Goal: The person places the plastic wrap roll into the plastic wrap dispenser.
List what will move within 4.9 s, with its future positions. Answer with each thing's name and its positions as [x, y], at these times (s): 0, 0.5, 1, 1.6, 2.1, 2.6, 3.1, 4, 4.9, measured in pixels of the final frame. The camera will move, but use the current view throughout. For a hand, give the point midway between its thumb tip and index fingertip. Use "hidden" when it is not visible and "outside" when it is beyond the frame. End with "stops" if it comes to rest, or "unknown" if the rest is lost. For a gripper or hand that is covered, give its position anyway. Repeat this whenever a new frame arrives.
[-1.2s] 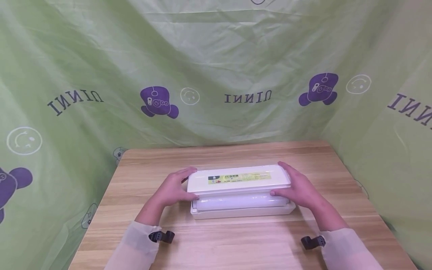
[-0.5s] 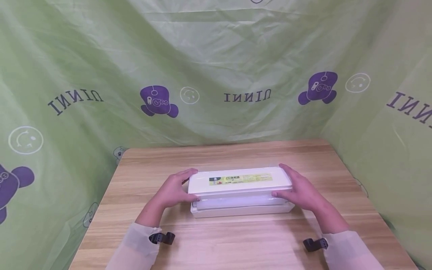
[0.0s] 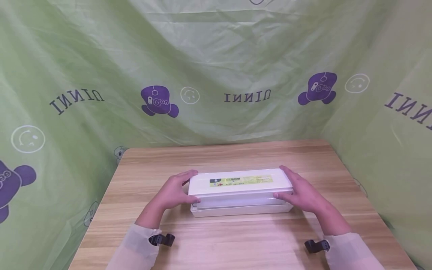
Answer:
white plastic wrap dispenser lid: [240, 181] [241, 184] [242, 187] [243, 189] [243, 190] stops
left hand: [198, 187] [199, 190] [199, 193] [200, 196] [200, 196] [200, 196] [201, 198] stops

